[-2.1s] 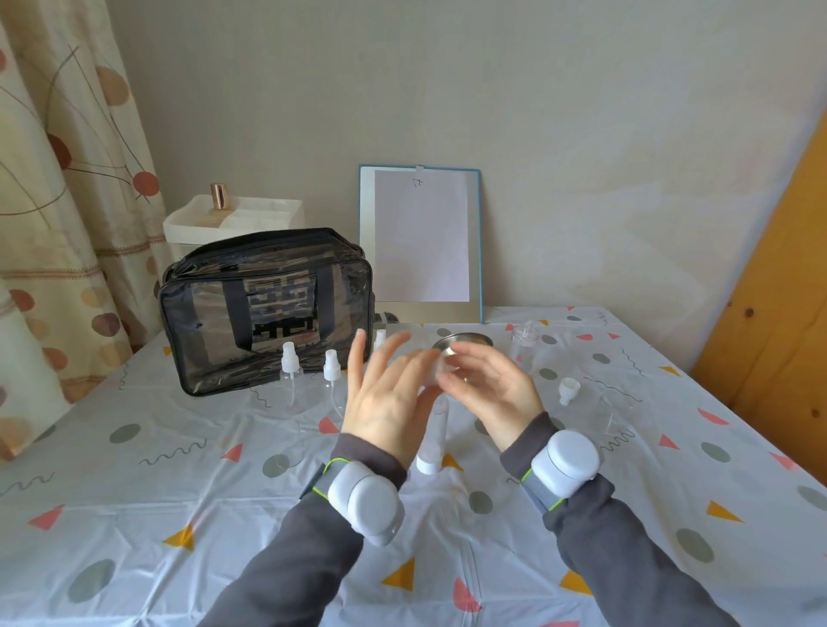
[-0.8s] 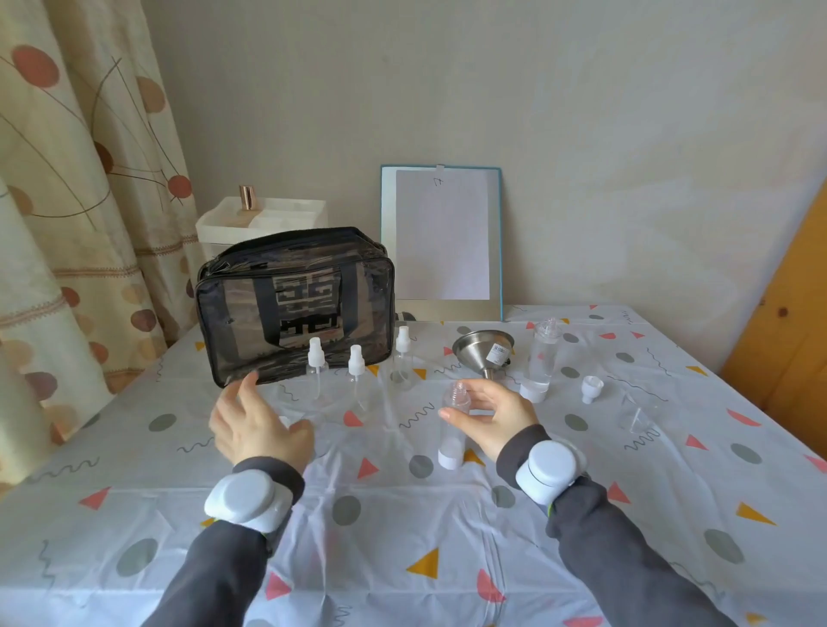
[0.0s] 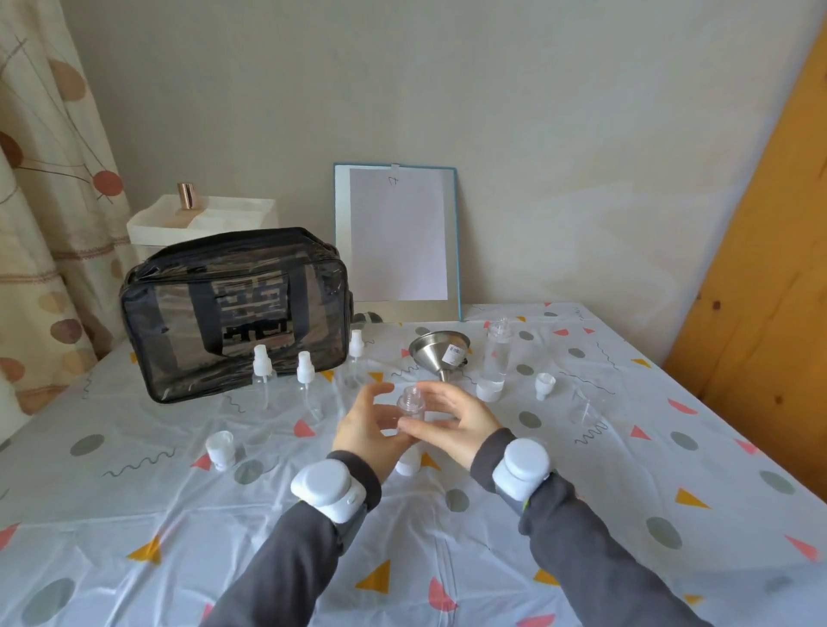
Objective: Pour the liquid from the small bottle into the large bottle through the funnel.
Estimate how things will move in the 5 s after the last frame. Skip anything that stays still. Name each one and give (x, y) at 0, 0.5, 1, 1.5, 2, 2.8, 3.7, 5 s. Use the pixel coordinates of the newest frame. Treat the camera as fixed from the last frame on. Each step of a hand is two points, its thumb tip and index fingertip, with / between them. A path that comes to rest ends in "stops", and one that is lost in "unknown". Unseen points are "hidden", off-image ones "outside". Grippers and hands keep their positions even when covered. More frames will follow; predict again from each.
stainless steel funnel: (439, 352) (439, 352) (429, 344) (417, 337) (398, 310) (378, 328) (374, 329) (372, 332)
left hand: (421, 427)/(397, 387) (416, 419)/(397, 396) (407, 420)/(390, 396) (410, 421)/(389, 402) stops
right hand: (397, 421)/(409, 384) (456, 386)/(458, 386) (442, 377)/(449, 381) (424, 377)/(425, 385) (398, 354)/(396, 351) (384, 370)/(389, 362) stops

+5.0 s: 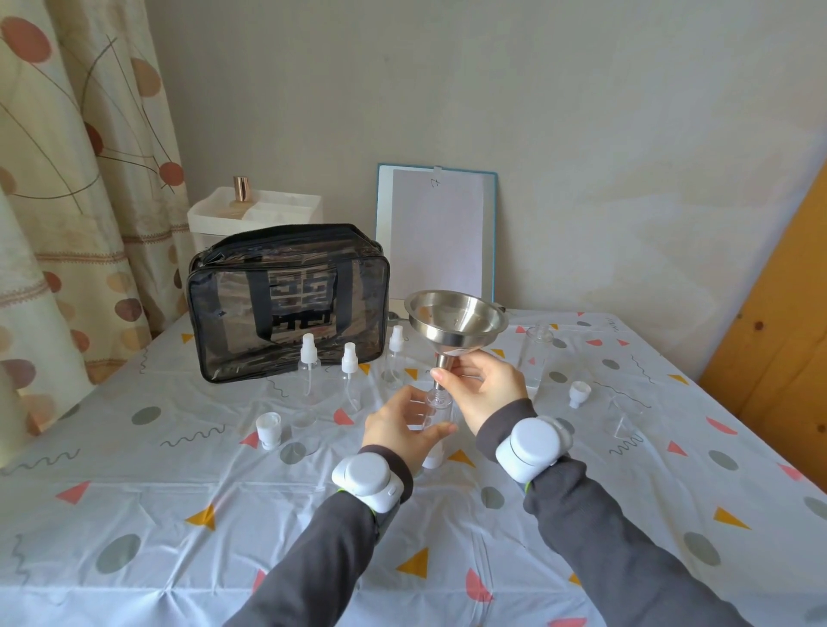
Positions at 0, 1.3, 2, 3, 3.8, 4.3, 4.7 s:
left hand: (457, 422)/(431, 402) (444, 394)/(436, 371) (446, 393)/(438, 371) (440, 384)/(442, 372) (423, 399)/(422, 373) (448, 393)/(433, 360) (445, 382)/(436, 356)

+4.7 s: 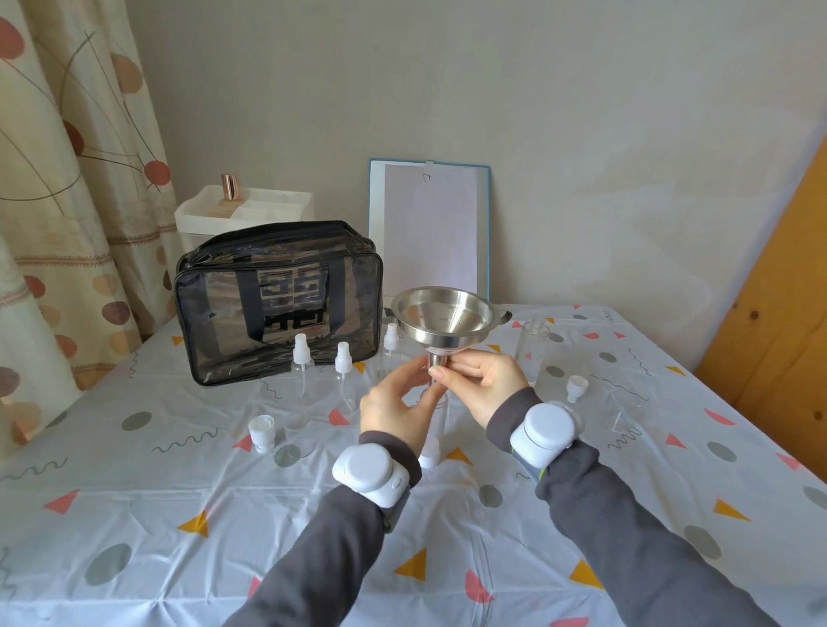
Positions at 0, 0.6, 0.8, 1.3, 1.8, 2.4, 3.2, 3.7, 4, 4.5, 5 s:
clear bottle with white base: (531, 350) (531, 350) (531, 350) (531, 350) (531, 350) (531, 350) (531, 350) (531, 350) (532, 355) (552, 331) (590, 267)
left hand: (440, 380)/(431, 354) (446, 379)/(440, 371) (444, 378)/(439, 371) (440, 379)/(440, 371) (441, 380)/(442, 371) (439, 379)/(441, 369) (441, 378)/(439, 370) (447, 380)/(440, 375) (447, 380)/(443, 377) (445, 381)/(439, 376) (445, 381)/(435, 374)
right hand: (431, 370)/(425, 357) (431, 366)/(429, 364) (431, 363)/(431, 360) (431, 366)/(428, 360) (431, 369)/(429, 363) (431, 370)/(427, 370) (433, 374)/(434, 359) (522, 361)/(559, 341) (511, 354)/(540, 338) (526, 327)/(545, 308) (526, 293)/(534, 247)

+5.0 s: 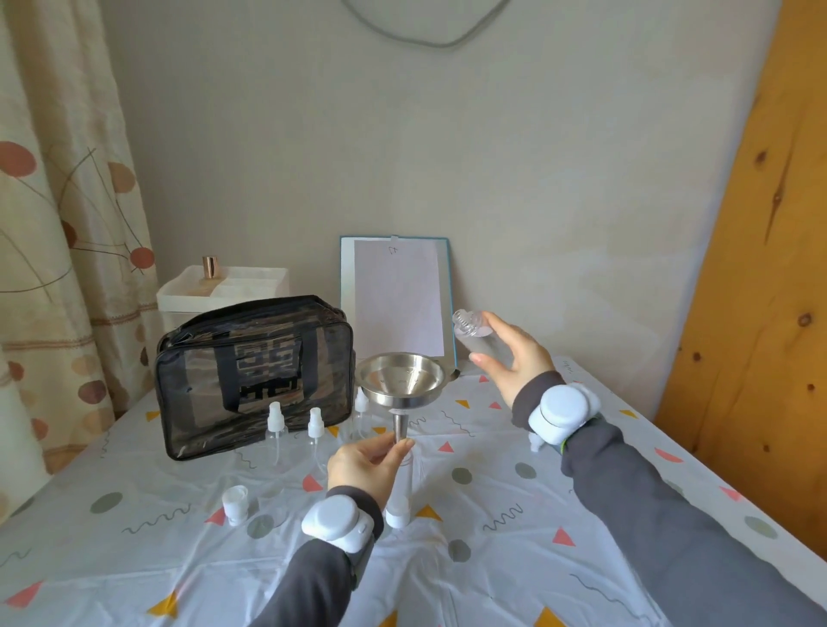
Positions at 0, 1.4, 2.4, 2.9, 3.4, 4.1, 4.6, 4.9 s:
clear bottle with white base: (488, 341) (466, 345) (459, 348) stops
right hand: (472, 354)/(476, 313) (467, 361)/(454, 317) (466, 362)/(452, 317) stops

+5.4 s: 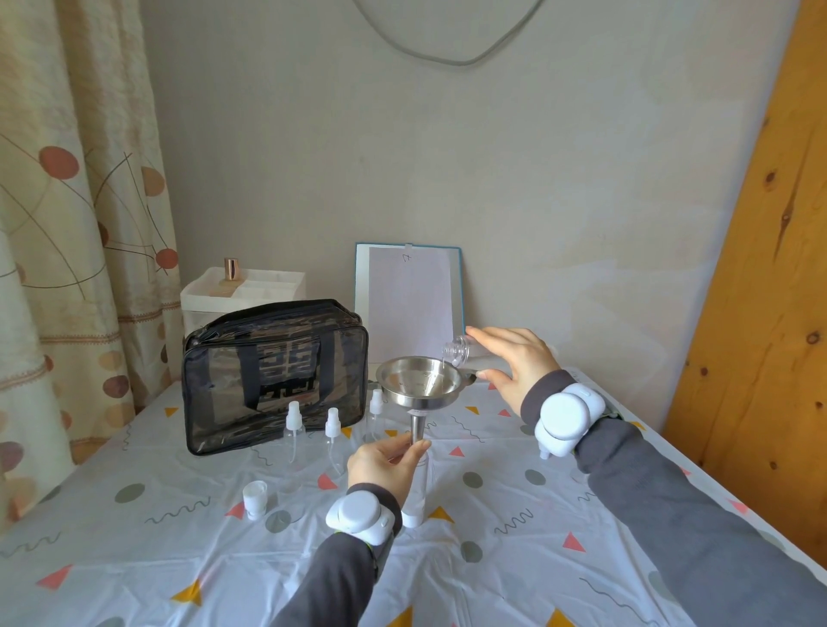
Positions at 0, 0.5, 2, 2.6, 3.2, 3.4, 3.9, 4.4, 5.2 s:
clear bottle with white base: (483, 353) (484, 353) (485, 353) (485, 353) (487, 352) (494, 352) (504, 399) (484, 423) (480, 419)
right hand: (480, 366)/(467, 322) (480, 366)/(466, 322) (482, 364)/(465, 322) (481, 365)/(465, 323) (478, 368)/(475, 324) (483, 367)/(484, 327) (491, 389)/(504, 366) (474, 414)/(491, 399) (472, 419)/(491, 401)

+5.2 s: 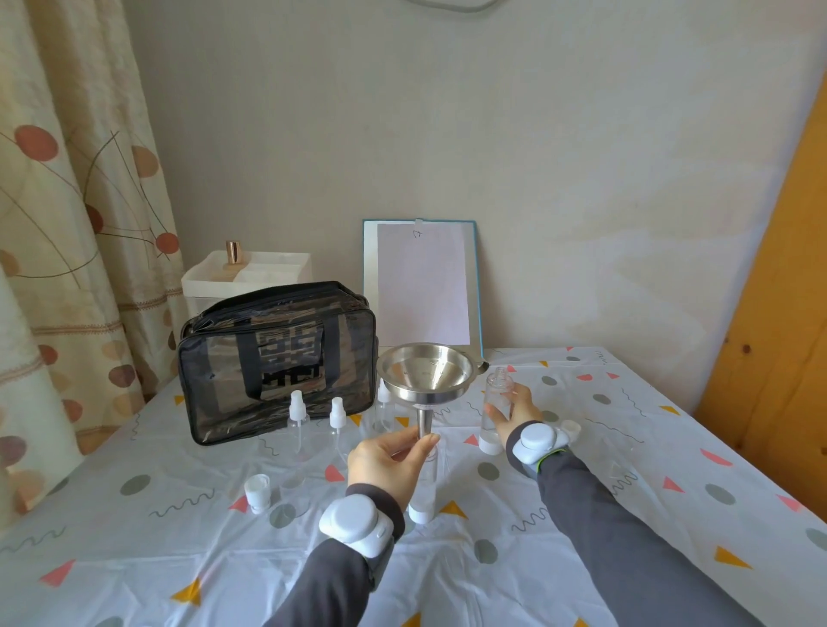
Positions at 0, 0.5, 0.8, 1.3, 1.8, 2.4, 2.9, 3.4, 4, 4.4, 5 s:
stainless steel funnel: (426, 378) (425, 377) (425, 377) (424, 377) (424, 377) (424, 365) (432, 359) (422, 372) (543, 311) (551, 366) (532, 400)
left hand: (434, 435)/(429, 430) (433, 435)/(425, 427) (430, 431)/(429, 429) (434, 434)/(428, 431) (442, 459)/(422, 438) stops
right hand: (488, 408)/(509, 388) (434, 436)/(431, 415) (414, 423)/(414, 421) (416, 422)/(414, 425) (416, 422)/(413, 423) (415, 409)/(417, 420) (418, 404)/(417, 415) (412, 416)/(411, 422) (527, 348)/(522, 367) (546, 400)/(542, 416) (532, 431)/(537, 444)

